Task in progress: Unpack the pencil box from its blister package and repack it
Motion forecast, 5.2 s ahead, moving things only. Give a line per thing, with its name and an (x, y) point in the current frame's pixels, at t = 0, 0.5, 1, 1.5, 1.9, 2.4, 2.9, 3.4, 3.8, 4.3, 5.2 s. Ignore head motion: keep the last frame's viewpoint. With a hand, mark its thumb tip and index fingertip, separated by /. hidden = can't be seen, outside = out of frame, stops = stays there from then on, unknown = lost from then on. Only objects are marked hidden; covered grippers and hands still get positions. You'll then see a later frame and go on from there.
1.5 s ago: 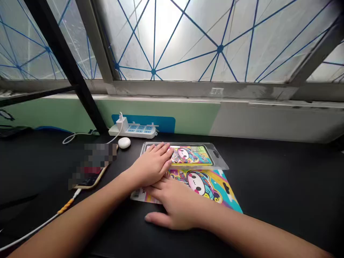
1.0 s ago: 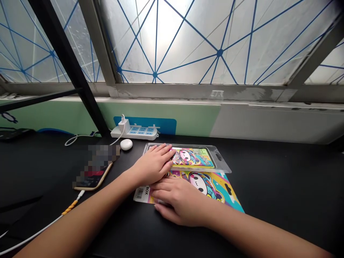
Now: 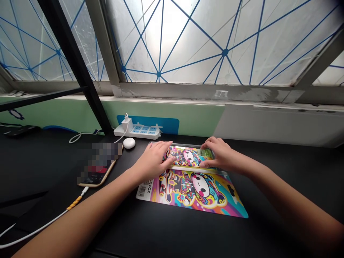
green cartoon pencil box: (185, 157) (185, 157) (199, 195) (191, 200) (194, 198) (198, 199) (192, 200) (191, 195) (188, 191) (186, 192) (188, 200)
left hand: (175, 158)/(173, 144) (167, 158)/(167, 140) (165, 200)/(180, 197) (157, 210)/(151, 169) (154, 210)/(151, 169) (157, 215)/(147, 166) (148, 190)/(149, 188) (159, 200)/(153, 188) (159, 204)/(153, 189) (159, 209)/(155, 197) (148, 186)/(150, 180)
right hand: (199, 165)/(201, 152) (205, 160)/(208, 152) (243, 219)/(231, 204) (223, 230)/(219, 203) (225, 227)/(219, 191) (229, 179)/(223, 174) (223, 209)/(225, 187) (224, 188)/(220, 181) (198, 189)/(196, 178) (186, 178)/(185, 180) (233, 254)/(217, 221)

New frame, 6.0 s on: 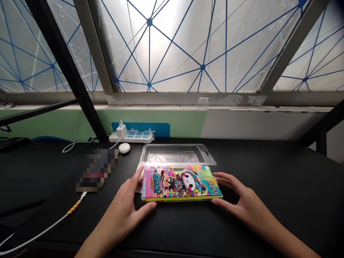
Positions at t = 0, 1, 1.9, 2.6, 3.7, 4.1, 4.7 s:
green cartoon pencil box: (181, 183) (176, 152) (176, 154) (162, 152) (162, 164) (161, 167) (160, 167)
clear plastic blister tray: (177, 155) (177, 155) (177, 155) (166, 153) (165, 164) stops
colorful printed backing card: (175, 166) (175, 166) (182, 177) (200, 184) (232, 171) (232, 171) (231, 168)
left hand: (151, 198)/(142, 166) (155, 158)/(154, 150) (170, 171)/(171, 154) (164, 152)/(158, 157) (175, 166)/(167, 161) stops
right hand: (214, 198)/(213, 175) (203, 160)/(199, 150) (192, 203)/(182, 186) (208, 190)/(207, 191) (206, 158)/(218, 167) (206, 157)/(218, 165) (209, 154)/(218, 162)

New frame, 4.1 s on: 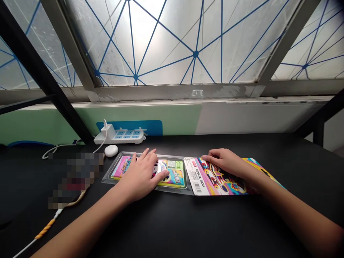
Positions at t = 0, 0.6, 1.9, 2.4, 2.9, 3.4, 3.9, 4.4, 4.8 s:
green cartoon pencil box: (150, 171) (149, 172) (172, 176) (158, 176) hidden hidden hidden hidden hidden
clear plastic blister tray: (153, 173) (153, 173) (169, 176) (144, 180) hidden hidden hidden hidden hidden
colorful printed backing card: (230, 177) (230, 174) (231, 179) (212, 178) (182, 176) (189, 177) stops
left hand: (168, 172)/(159, 166) (167, 172)/(159, 164) (135, 138)/(144, 144) (126, 138)/(139, 143) (135, 143)/(139, 143) (147, 159)/(148, 146) (149, 152)/(148, 149) (148, 160)/(147, 147) (149, 156)/(147, 145)
right hand: (201, 157)/(214, 165) (204, 153)/(214, 162) (212, 167)/(215, 166) (188, 165)/(187, 148) (152, 166)/(154, 145) (195, 161)/(194, 154) (191, 165)/(192, 162) stops

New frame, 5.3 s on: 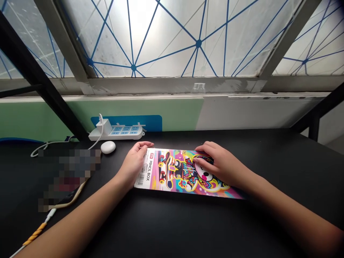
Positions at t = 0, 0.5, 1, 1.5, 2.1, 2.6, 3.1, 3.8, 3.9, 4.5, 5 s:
green cartoon pencil box: hidden (177, 151) (173, 161) (175, 162) (174, 160) (180, 156) (178, 164) hidden hidden hidden hidden
clear plastic blister tray: hidden (180, 150) (175, 162) (176, 164) (175, 161) (181, 154) (179, 165) hidden hidden hidden hidden
colorful printed backing card: (187, 171) (181, 161) (175, 176) (177, 180) (176, 177) (181, 142) (179, 153) (174, 159) (177, 159) (196, 162) (191, 161)
left hand: (148, 145)/(151, 145) (138, 143)/(144, 156) (167, 175)/(168, 151) (164, 179)/(165, 153) (163, 173)/(168, 149) (165, 164)/(163, 137) (156, 167)/(158, 162) (137, 150)/(137, 147) (140, 148)/(139, 146) (152, 150)/(147, 145) (148, 148)/(141, 145)
right hand: (195, 158)/(196, 154) (204, 152)/(208, 153) (185, 176)/(178, 172) (187, 176)/(183, 153) (189, 174)/(185, 147) (194, 163)/(198, 140) (193, 166)/(190, 157) (187, 180)/(179, 162) (187, 180)/(179, 162) (184, 185)/(175, 160) (181, 187)/(170, 160)

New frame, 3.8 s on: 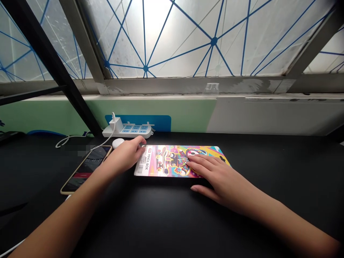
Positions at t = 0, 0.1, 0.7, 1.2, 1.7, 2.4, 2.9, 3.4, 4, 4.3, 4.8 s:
green cartoon pencil box: hidden hidden hidden hidden hidden (168, 156) (166, 153) (166, 153) (162, 151) (169, 149) (174, 149)
clear plastic blister tray: hidden hidden hidden hidden hidden (163, 157) (168, 153) (168, 154) (164, 153) (171, 151) (176, 151)
colorful printed backing card: (182, 161) (184, 161) (205, 166) (200, 164) (197, 157) (224, 159) (229, 158) (228, 157) (257, 159) (240, 167) (180, 182)
left hand: (145, 149)/(145, 146) (148, 147)/(147, 145) (159, 150)/(155, 145) (156, 148)/(149, 144) (157, 147)/(155, 141) (157, 146)/(155, 140) (140, 143)/(141, 135) (176, 161)/(168, 144) (162, 154)/(161, 143) (162, 149)/(165, 135) (157, 148)/(157, 142)
right hand: (193, 184)/(187, 165) (193, 184)/(187, 164) (191, 189)/(183, 162) (188, 190)/(178, 161) (166, 180)/(165, 154) (185, 179)/(177, 155) (199, 166)/(188, 154) (197, 166)/(188, 152) (223, 155)/(206, 150) (226, 170)/(201, 155) (140, 219)/(141, 185)

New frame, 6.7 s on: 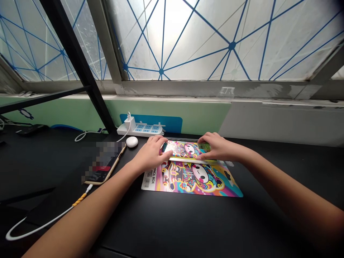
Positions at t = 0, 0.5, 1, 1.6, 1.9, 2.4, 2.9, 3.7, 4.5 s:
green cartoon pencil box: (186, 150) (185, 149) (184, 149) (194, 185) (191, 182) (196, 184) (198, 190) (197, 180) (193, 179)
left hand: (172, 151)/(170, 143) (169, 148)/(167, 140) (166, 150)/(164, 132) (162, 189)/(169, 180) (159, 193)/(162, 163) (156, 193)/(159, 157) (158, 203)/(157, 152) (158, 179)/(162, 172) (158, 190)/(159, 156)
right hand: (197, 158)/(199, 147) (197, 157)/(200, 148) (204, 151)/(205, 145) (239, 200)/(225, 195) (220, 202)/(216, 193) (230, 190)/(224, 176) (235, 168)/(242, 178) (236, 190)/(229, 187) (220, 183)/(219, 176)

